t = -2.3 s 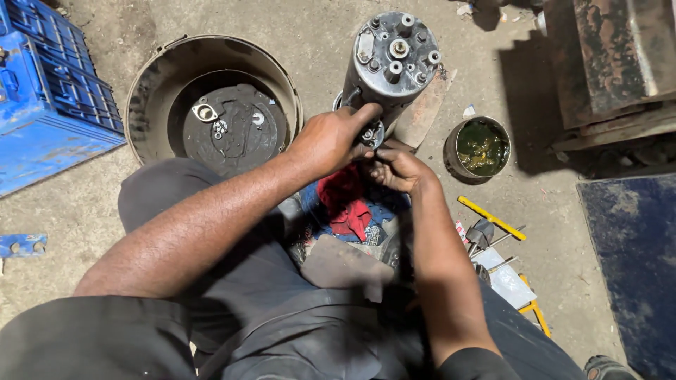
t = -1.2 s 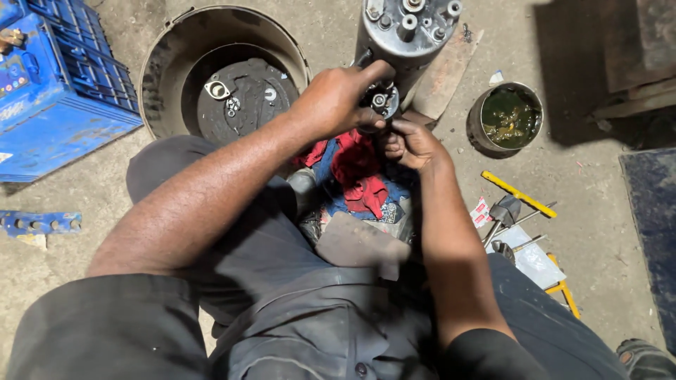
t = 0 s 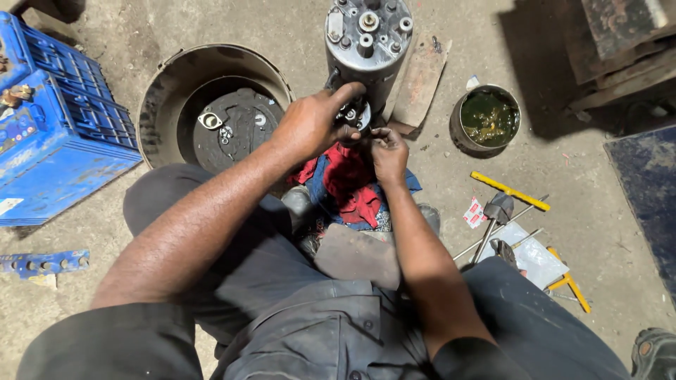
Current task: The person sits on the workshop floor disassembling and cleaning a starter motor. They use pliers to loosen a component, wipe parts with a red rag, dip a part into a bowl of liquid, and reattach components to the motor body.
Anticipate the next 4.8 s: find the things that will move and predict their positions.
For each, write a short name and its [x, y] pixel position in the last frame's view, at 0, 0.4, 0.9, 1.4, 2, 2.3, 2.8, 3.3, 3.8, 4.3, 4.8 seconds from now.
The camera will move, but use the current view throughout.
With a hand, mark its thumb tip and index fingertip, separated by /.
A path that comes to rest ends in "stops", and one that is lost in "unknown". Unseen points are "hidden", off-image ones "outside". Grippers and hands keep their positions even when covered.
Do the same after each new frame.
small cylindrical starter solenoid: [353, 114] [352, 112] [352, 112] [353, 113] [354, 113] [353, 112] [353, 115] [352, 114] [352, 113] [352, 110] [336, 94]
left hand: [356, 134]/[358, 85] [355, 135]/[348, 85] [354, 136]/[337, 93] [356, 136]/[342, 96] [360, 138]/[348, 96] [358, 138]/[347, 95] [358, 141]/[346, 97] [358, 140]/[350, 97] [357, 138]/[348, 96] [355, 134]/[345, 94] [231, 27]/outside

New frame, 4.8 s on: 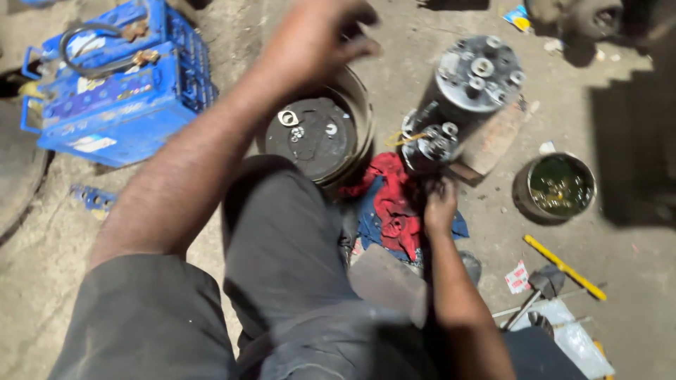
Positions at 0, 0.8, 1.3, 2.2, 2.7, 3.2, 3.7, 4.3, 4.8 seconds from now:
small cylindrical starter solenoid: [431, 148] [431, 148] [431, 148] [431, 148] [431, 148] [431, 148] [431, 148] [409, 133] [407, 138]
small metal fastener: hidden hidden hidden [343, 77] [362, 103] [359, 129] [380, 147] hidden hidden
left hand: [374, 57]/[368, 27] [291, 121]/[287, 122] [306, 125]/[308, 128] [345, 66]/[346, 63] [365, 89]/[360, 92] [359, 123]/[355, 113] [383, 143]/[385, 138] [387, 142]/[388, 133] [388, 147]/[391, 140]
right hand: [428, 187]/[436, 177] [414, 232]/[414, 227] [392, 210]/[392, 203] [335, 93]/[343, 75] [360, 112]/[359, 102] [356, 133]/[355, 124] [415, 161]/[423, 155] [394, 150]/[425, 135] [385, 147]/[421, 136]

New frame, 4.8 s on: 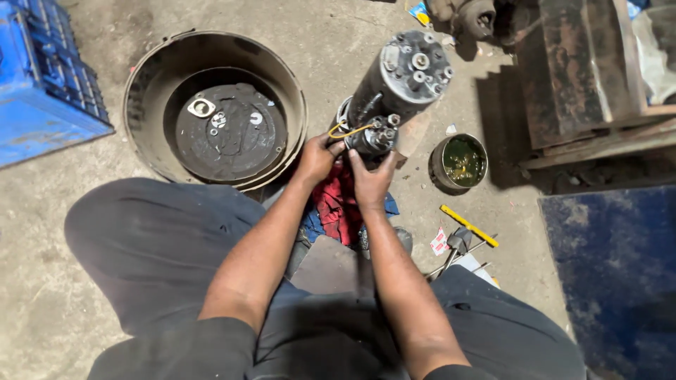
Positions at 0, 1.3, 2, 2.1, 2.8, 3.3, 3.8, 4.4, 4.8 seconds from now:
small cylindrical starter solenoid: [374, 140] [376, 123] [395, 119] [395, 119] [393, 116] [393, 115] [392, 115] [388, 112] [385, 109]
left hand: [345, 146]/[347, 138] [343, 132]/[342, 121] [362, 135]/[360, 142] [376, 126]/[369, 121] [413, 132]/[383, 92] [415, 132]/[384, 95] [413, 133]/[377, 96] [409, 133]/[373, 93] [405, 128]/[366, 94]
right hand: [352, 151]/[384, 137] [375, 152]/[392, 134] [385, 153]/[385, 141] [387, 151]/[389, 139] [378, 147]/[384, 137] [383, 150]/[384, 136] [379, 148]/[381, 138] [380, 142]/[381, 134] [372, 139]/[378, 134]

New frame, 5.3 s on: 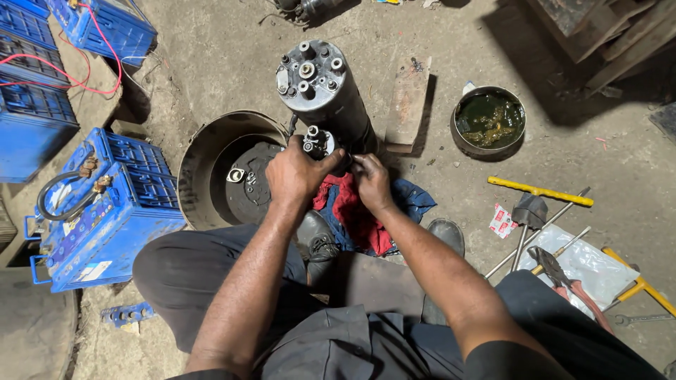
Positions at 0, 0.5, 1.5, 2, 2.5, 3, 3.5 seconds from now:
small cylindrical starter solenoid: [319, 146] [318, 147] [335, 134] [342, 128] [348, 122] [372, 161] [346, 157]
left hand: [341, 155]/[300, 146] [340, 155]/[299, 146] [352, 155]/[322, 145] unknown
right hand: [358, 166]/[353, 157] [351, 167]/[355, 159] [376, 159]/[374, 142] unknown

